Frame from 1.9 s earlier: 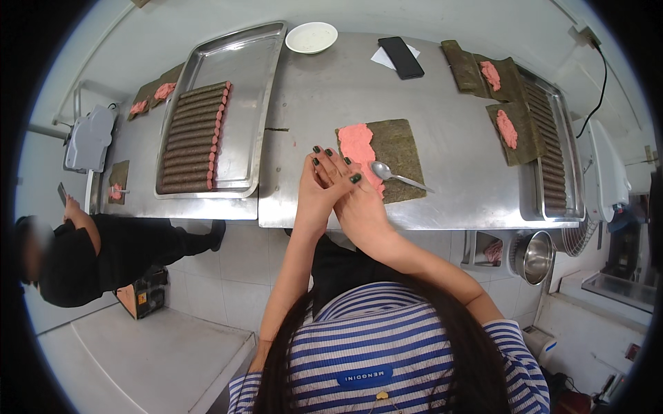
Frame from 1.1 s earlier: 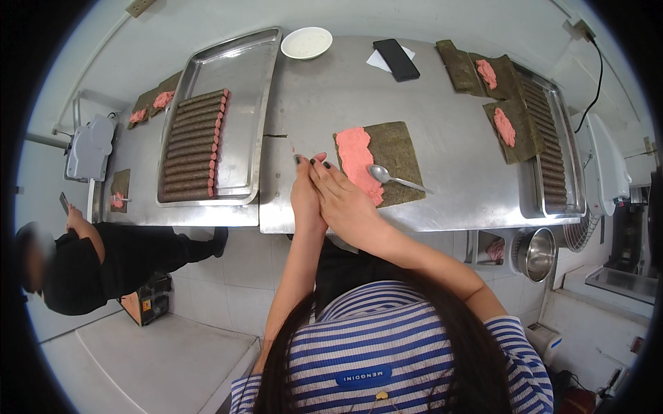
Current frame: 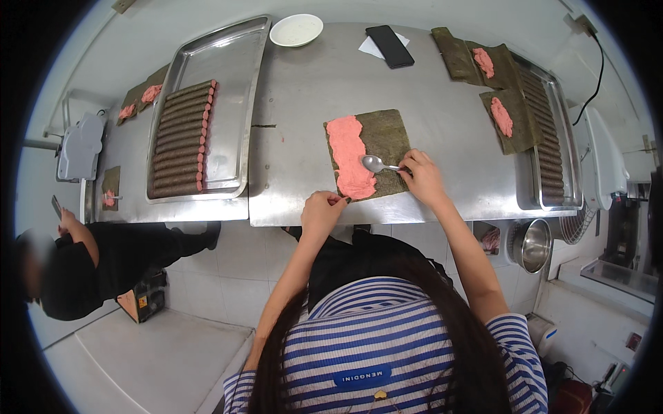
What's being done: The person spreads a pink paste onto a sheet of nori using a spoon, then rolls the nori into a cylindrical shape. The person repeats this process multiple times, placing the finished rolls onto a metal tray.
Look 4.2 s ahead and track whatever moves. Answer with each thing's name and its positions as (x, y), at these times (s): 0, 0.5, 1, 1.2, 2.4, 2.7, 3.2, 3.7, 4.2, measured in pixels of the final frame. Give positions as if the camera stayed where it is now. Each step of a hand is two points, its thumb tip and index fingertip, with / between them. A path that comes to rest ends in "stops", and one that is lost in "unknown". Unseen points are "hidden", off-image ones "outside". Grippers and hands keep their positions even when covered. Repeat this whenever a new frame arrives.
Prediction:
metal spoon: (386, 167) (369, 179) (368, 176) (368, 159) (371, 199) (391, 193) (384, 189) (377, 193) (392, 183)
right hand: (401, 172)/(402, 166) (389, 179)/(383, 174) (391, 170)/(389, 172) (390, 157)/(388, 158) (392, 206)/(391, 202) (410, 195)/(409, 192) (404, 192)/(397, 183) (397, 198)/(395, 193) (413, 186)/(408, 182)

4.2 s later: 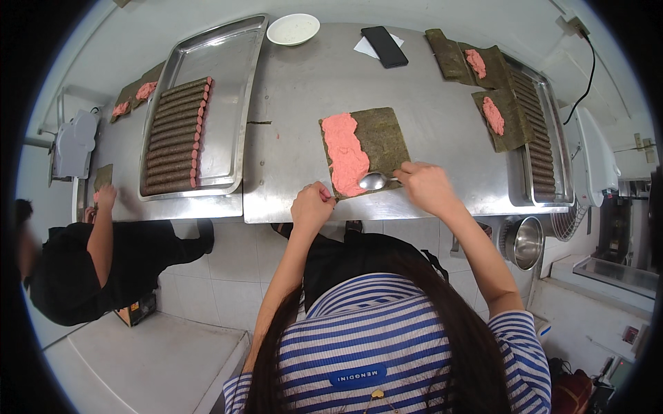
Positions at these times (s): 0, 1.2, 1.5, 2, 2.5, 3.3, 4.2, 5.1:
metal spoon: (387, 179) (372, 154) (366, 130) (358, 130) (349, 115) (377, 145) (357, 197) (368, 180)
right hand: (407, 183)/(402, 179) (391, 154)/(386, 153) (383, 130)/(378, 129) (374, 129)/(371, 129) (366, 119)/(367, 118) (394, 153)/(392, 150) (378, 211)/(376, 205) (387, 177)/(384, 177)

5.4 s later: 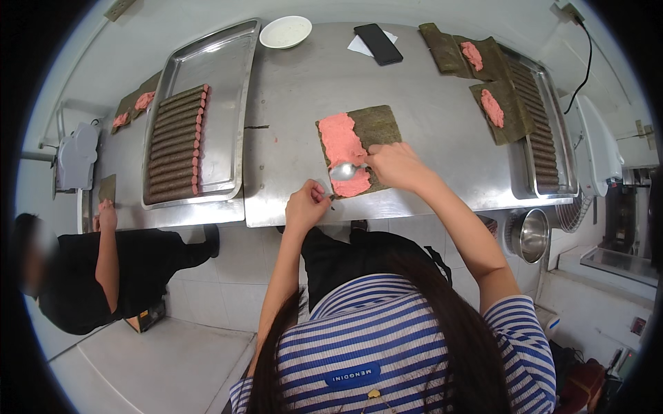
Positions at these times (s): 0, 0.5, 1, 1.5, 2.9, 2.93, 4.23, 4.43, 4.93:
metal spoon: (357, 168) (389, 169) (374, 179) (369, 169) (362, 171) (365, 176) (369, 189) (361, 179) (387, 172)
right hand: (381, 169)/(379, 168) (412, 168)/(405, 169) (394, 179)/(390, 180) (388, 168)/(386, 170) (383, 172)/(383, 171) (386, 174)/(386, 172) (391, 186)/(391, 188) (384, 181)/(383, 181) (404, 174)/(403, 173)

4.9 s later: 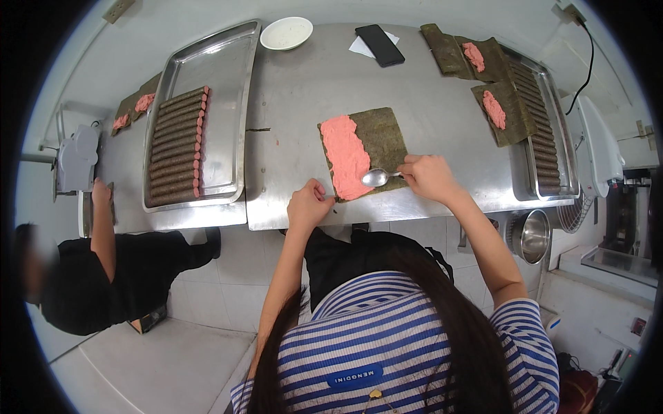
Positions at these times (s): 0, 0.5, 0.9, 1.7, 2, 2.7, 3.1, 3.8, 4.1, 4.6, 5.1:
metal spoon: (390, 175) (365, 131) (361, 116) (365, 121) (367, 140) (386, 201) (392, 197) (382, 152) (373, 138) stops
left hand: (329, 200)/(319, 195) (329, 200)/(318, 195) (329, 201)/(319, 196) (330, 201)/(320, 196) (329, 201)/(320, 196) (327, 201)/(317, 196) (320, 194)/(316, 185) (325, 172)/(324, 151) stops
right hand: (407, 176)/(405, 176) (380, 130)/(378, 131) (378, 115)/(377, 114) (385, 127)/(382, 131) (387, 147)/(383, 152) (407, 208)/(403, 212) (408, 214)/(402, 208) (395, 168)/(393, 154) (387, 150)/(384, 140) (380, 140)/(379, 136) (390, 140)/(383, 142)

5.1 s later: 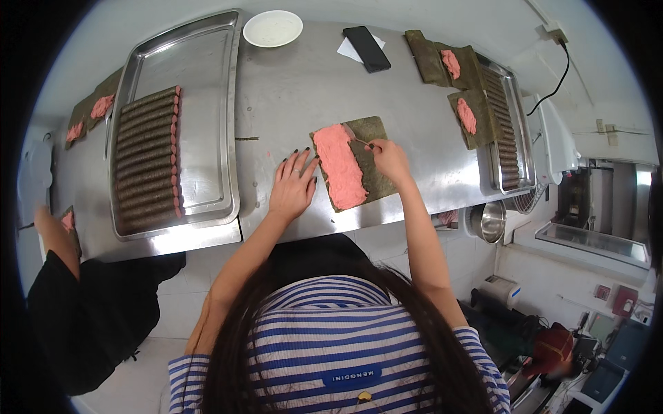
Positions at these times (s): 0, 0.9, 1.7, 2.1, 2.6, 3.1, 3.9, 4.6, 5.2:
metal spoon: (357, 139) (361, 188) (354, 203) (352, 185) (350, 176) (343, 162) (350, 124) (362, 127) (355, 159)
left hand: (312, 180)/(315, 159) (309, 188)/(319, 174) (308, 191)/(318, 181) stops
right hand: (376, 147)/(368, 148) (374, 210)/(372, 201) (369, 222)/(365, 209) (363, 205)/(361, 194) (361, 195)/(360, 183) (355, 180)/(351, 170) (371, 127)/(359, 126) (379, 130)/(372, 128) (376, 159)/(366, 156)

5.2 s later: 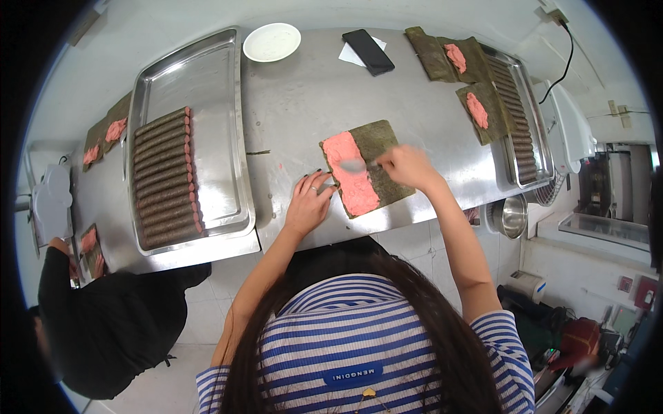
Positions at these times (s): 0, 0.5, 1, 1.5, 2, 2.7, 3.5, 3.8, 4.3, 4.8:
metal spoon: (367, 165) (371, 190) (376, 197) (370, 193) (382, 197) (372, 207) (381, 212) (401, 205) (381, 190) (393, 212)
right hand: (388, 164)/(378, 161) (390, 183)/(383, 183) (394, 206)/(387, 201) (390, 201)/(382, 195) (399, 208)/(394, 201) (388, 219)/(382, 213) (398, 219)/(392, 214) (418, 208)/(411, 204) (401, 196)/(393, 194) (412, 216)/(404, 210)

